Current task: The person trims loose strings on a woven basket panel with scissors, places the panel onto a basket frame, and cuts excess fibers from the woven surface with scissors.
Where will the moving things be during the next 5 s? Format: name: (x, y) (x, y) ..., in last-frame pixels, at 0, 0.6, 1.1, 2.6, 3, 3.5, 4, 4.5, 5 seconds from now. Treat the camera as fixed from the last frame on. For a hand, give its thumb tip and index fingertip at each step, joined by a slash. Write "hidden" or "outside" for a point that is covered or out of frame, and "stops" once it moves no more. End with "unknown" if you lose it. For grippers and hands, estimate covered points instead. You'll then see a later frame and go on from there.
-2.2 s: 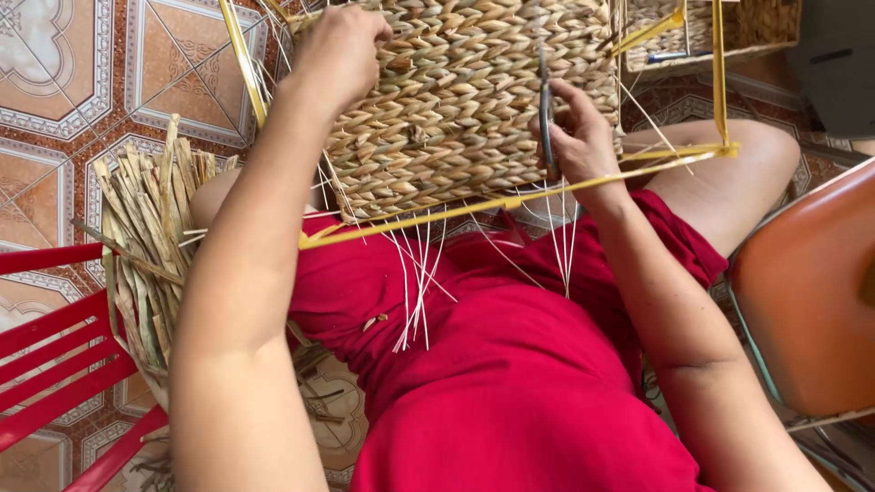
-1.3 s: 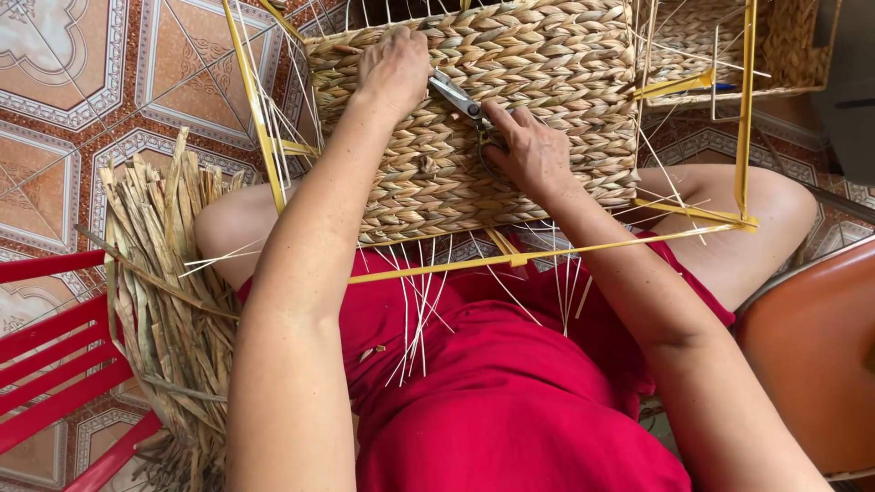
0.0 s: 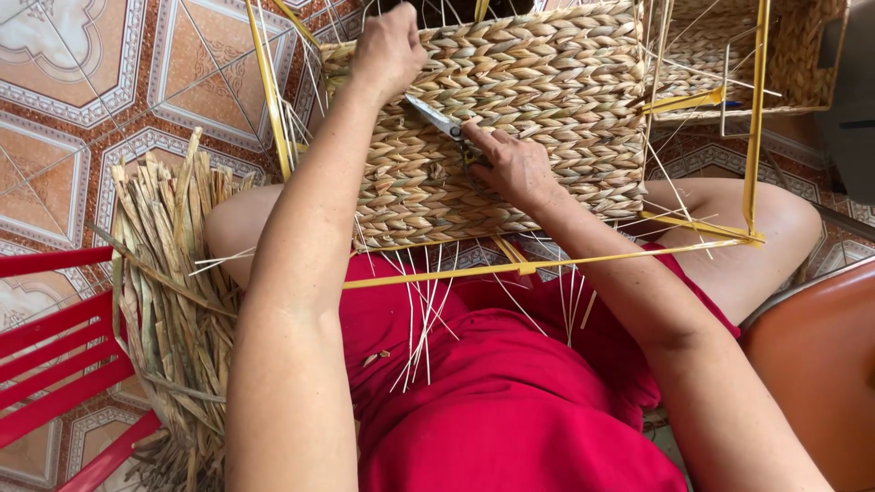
metal scissors: (454, 131) (426, 102) (420, 105) (378, 124) (375, 122) (425, 128) (410, 135) (464, 142) (419, 136)
left hand: (413, 52)/(411, 42) (347, 58)/(344, 43) (352, 38)/(348, 28) (338, 71)/(325, 55) (338, 73)/(328, 54) (346, 80)/(333, 71) (357, 74)/(343, 60) (401, 114)/(383, 78) (378, 106)/(371, 76)
right hand: (473, 167)/(469, 121) (443, 147)/(444, 96) (437, 145)/(432, 93) (402, 162)/(390, 110) (398, 161)/(388, 109) (449, 168)/(441, 120) (433, 170)/(420, 124) (487, 182)/(479, 135) (446, 176)/(432, 126)

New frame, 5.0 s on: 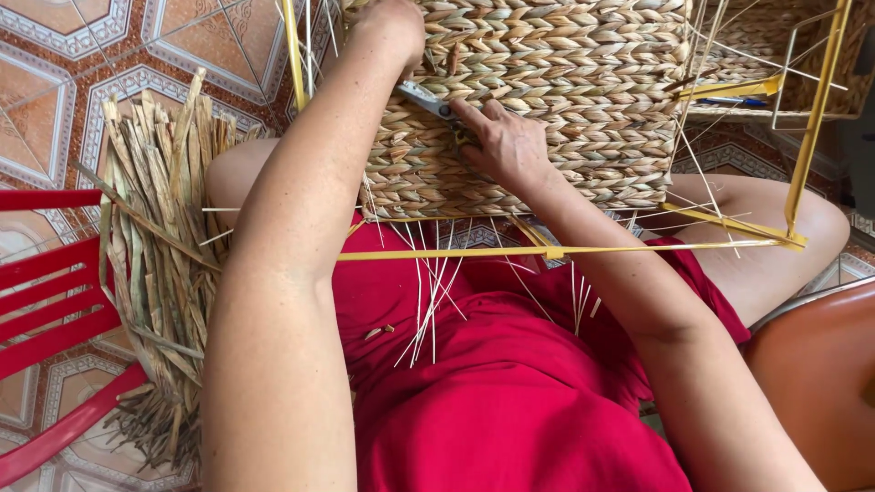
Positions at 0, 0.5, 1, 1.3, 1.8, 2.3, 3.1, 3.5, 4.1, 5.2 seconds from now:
metal scissors: (442, 109) (453, 141) (440, 142) (442, 143) (443, 147) (443, 144) (466, 147) (454, 149) (444, 148) (455, 151)
woven basket panel on yellow frame: (520, 98) (509, 84) (514, 85) (517, 83) (516, 86) (517, 88) (514, 84) stops
left hand: (399, 74)/(393, 42) (396, 79)/(395, 52) (394, 93)/(386, 69) (390, 99)/(383, 80) (385, 102)/(382, 87) (384, 119)/(378, 90) (399, 105)/(388, 91) (393, 107)/(385, 91) (389, 124)/(380, 93) (393, 130)/(385, 112)
right hand: (466, 154)/(456, 99) (482, 174)/(459, 128) (471, 178)/(448, 135) (471, 178)/(449, 135) (470, 181)/(450, 137) (462, 179)/(450, 138) (496, 177)/(471, 135) (489, 179)/(461, 139) (475, 181)/(452, 141) (484, 177)/(460, 135)

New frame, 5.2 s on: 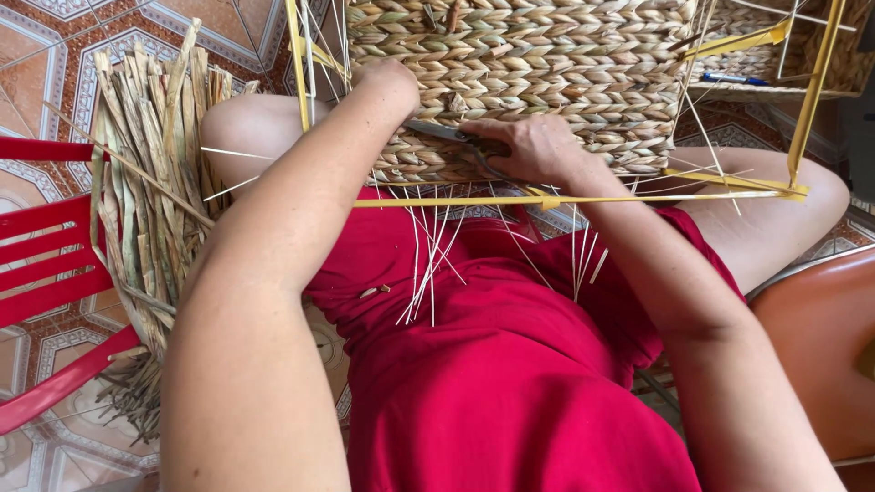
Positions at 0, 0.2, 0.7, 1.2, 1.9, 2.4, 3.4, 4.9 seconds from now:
metal scissors: (458, 135) (462, 142) (480, 132) (532, 130) (523, 131) (510, 132) (487, 134) (608, 140)
woven basket panel on yellow frame: (517, 68) (511, 70) (516, 68) (516, 72) (517, 71) (515, 74) (517, 70) (512, 86)
left hand: (394, 114)/(386, 96) (395, 120)/(391, 105) (404, 88)/(399, 73) (449, 111)/(444, 101) (452, 107)/(444, 94) (469, 84)/(464, 78) (453, 93)/(445, 86) (552, 74)/(550, 72)
right hand: (487, 162)/(464, 119) (496, 169)/(470, 126) (508, 162)/(489, 121) (553, 167)/(544, 120) (548, 168)/(533, 118) (534, 167)/(523, 122) (514, 168)/(498, 121) (598, 187)/(625, 137)

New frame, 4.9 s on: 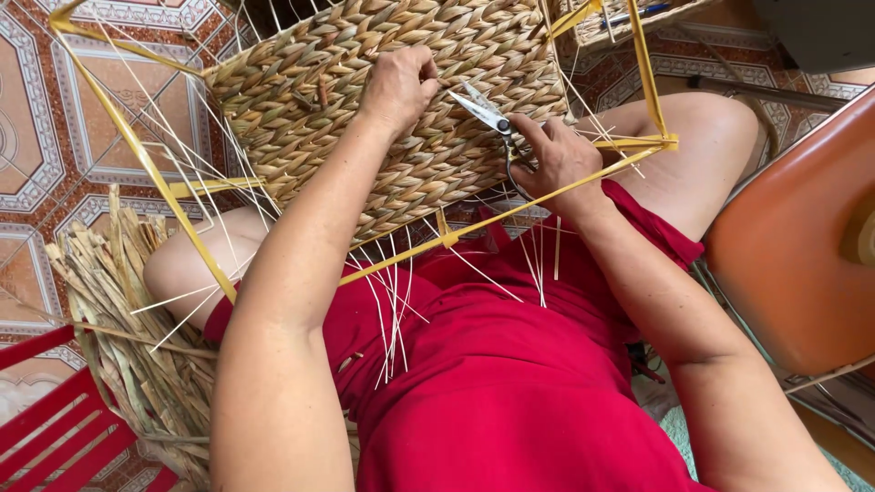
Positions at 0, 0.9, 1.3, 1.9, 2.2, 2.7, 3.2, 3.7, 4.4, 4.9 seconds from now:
metal scissors: (502, 126) (498, 148) (471, 151) (524, 160) (512, 153) (495, 148) (507, 159) (492, 157) (482, 165) (467, 160)
left hand: (433, 83)/(429, 82) (412, 124)/(399, 102) (425, 127)/(415, 122) (462, 107)/(461, 99) (458, 102)/(453, 100) (449, 99)/(446, 94) (428, 90)/(423, 82) (442, 114)/(440, 108) (423, 130)/(421, 126) (428, 135)/(423, 130)
right hand: (514, 171)/(514, 118) (512, 185)/(507, 139) (496, 188)/(479, 141) (531, 200)/(538, 157) (517, 196)/(524, 150) (506, 190)/(504, 142) (519, 198)/(513, 151) (508, 193)/(496, 151) (499, 202)/(486, 160) (484, 202)/(475, 159)

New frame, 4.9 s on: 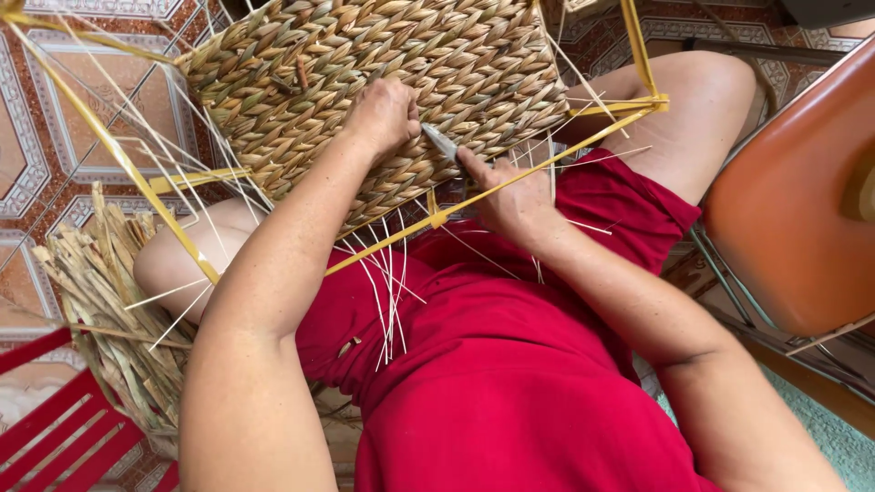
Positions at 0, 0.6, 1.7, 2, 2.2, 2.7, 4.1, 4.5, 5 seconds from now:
metal scissors: (455, 153) (560, 151) (541, 97) (529, 87) (527, 89) (524, 78) (522, 74) (518, 74) (522, 85)
left hand: (414, 131)/(409, 126) (502, 101)/(499, 87) (516, 13)/(511, 5) (519, 19)/(511, 16) (509, 5)/(503, 1) (488, 19)/(483, 18) (486, 27)/(482, 26) (482, 16)/(480, 21) outside
right hand: (476, 194)/(463, 151) (557, 202)/(573, 146) (518, 153)/(556, 95) (516, 136)/(547, 82) (519, 136)/(542, 84) (518, 128)/(534, 73) (515, 126)/(529, 71) (511, 125)/(527, 71) (513, 134)/(534, 79)

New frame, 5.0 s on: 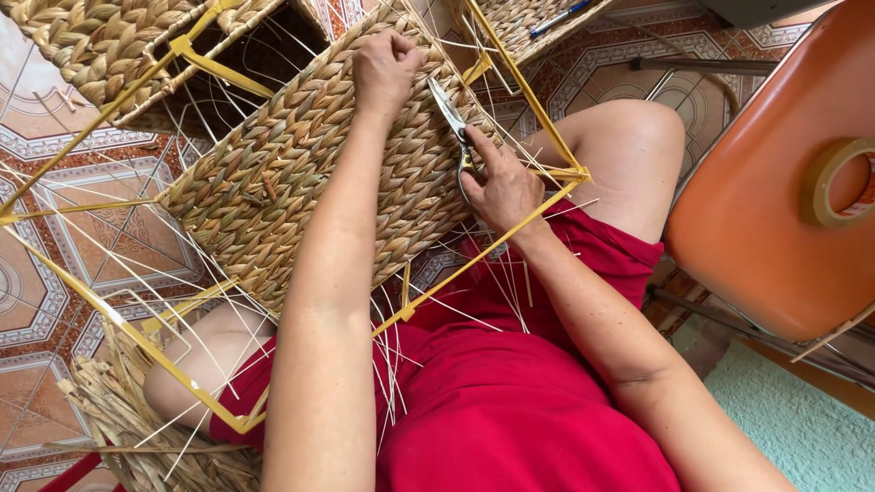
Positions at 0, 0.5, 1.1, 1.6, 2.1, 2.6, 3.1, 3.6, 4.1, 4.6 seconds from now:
metal scissors: (461, 131) (429, 122) (446, 143) (440, 150) (492, 194) (536, 216) (523, 219) (490, 215) (477, 215) (522, 239)
left hand: (412, 49)/(408, 57) (399, 62)/(394, 61) (385, 106)/(376, 108) (360, 90)/(357, 94) (45, 324)/(36, 318) (228, 258)/(220, 237) (455, 167)/(452, 159) (446, 169)/(442, 165) (440, 158)/(434, 155) (437, 188)/(435, 178)
right hand: (463, 176)/(470, 124) (439, 164)/(437, 112) (459, 185)/(453, 136) (454, 185)/(447, 139) (490, 225)/(493, 182) (544, 260)/(546, 212) (531, 267)/(534, 217) (503, 257)/(502, 211) (491, 253)/(486, 212) (532, 278)/(531, 234)

